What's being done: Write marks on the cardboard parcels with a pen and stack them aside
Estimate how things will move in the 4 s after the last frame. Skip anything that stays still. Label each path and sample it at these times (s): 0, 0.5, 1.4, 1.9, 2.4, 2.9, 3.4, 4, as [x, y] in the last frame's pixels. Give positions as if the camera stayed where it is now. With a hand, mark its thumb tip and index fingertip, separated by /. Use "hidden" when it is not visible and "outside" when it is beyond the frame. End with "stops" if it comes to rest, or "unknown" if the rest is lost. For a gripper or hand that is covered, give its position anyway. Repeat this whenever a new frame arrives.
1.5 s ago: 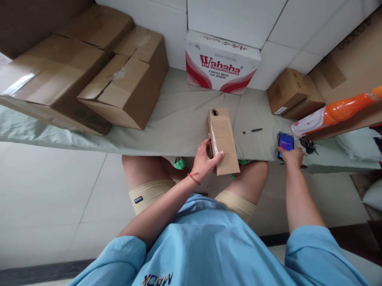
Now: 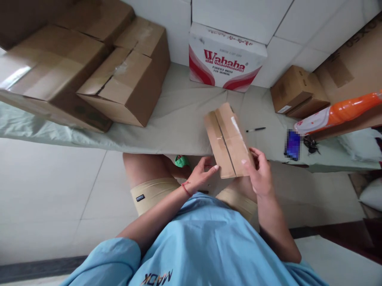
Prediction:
narrow taped cardboard parcel: [228, 141] [221, 140] [172, 57] [170, 64] stops
flat cardboard box with printed rectangle: [290, 89] [290, 89] [290, 89] [290, 89] [290, 89] [287, 86] [254, 109] [230, 153]
left hand: [220, 166]/[217, 160] [213, 166]/[205, 156] [184, 84]/[154, 66] [186, 95]/[171, 76] [171, 127]/[167, 120] [167, 127]/[166, 124] [167, 128]/[166, 124] [167, 130]/[161, 125]
right hand: [242, 160]/[248, 149] [232, 163]/[230, 158] [246, 173]/[241, 176] [252, 170]/[249, 173] unknown

